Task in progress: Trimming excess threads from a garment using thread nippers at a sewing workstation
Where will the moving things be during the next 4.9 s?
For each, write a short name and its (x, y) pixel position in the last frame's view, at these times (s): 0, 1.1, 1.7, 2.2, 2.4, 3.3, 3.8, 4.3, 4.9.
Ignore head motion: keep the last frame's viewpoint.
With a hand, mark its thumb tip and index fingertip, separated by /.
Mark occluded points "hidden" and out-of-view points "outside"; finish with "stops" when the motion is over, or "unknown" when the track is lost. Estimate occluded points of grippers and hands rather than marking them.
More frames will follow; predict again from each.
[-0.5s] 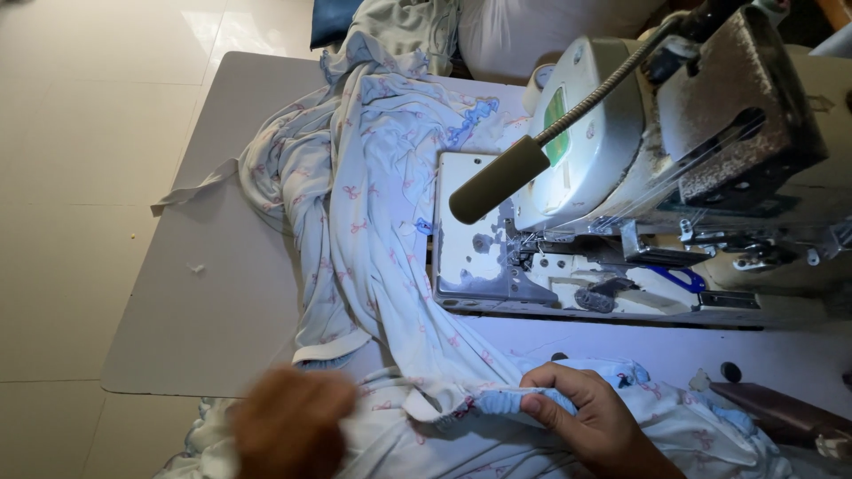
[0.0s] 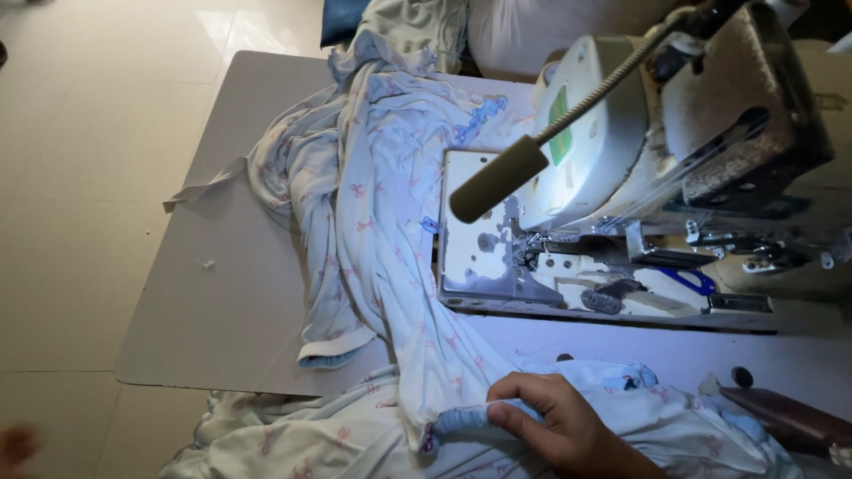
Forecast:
light blue bow-print garment: (399, 293) (412, 298) (411, 302) (413, 246) (414, 240) (419, 220) (418, 226) (412, 224) (420, 215)
left hand: (80, 455)/(96, 422) (494, 409)/(482, 409) (468, 397)/(470, 410) (491, 234)/(480, 235) (505, 233)/(492, 240) (515, 205)/(515, 209) (506, 211)/(505, 208) (517, 213)/(521, 209) (500, 175)/(507, 164)
right hand: (493, 412)/(487, 421) (539, 410)/(522, 419) (536, 403)/(543, 424) (528, 326)/(528, 346) (544, 334)/(535, 354) (535, 359)/(527, 378) (521, 354)/(522, 375) (524, 352)/(528, 375) (521, 316)/(520, 334)

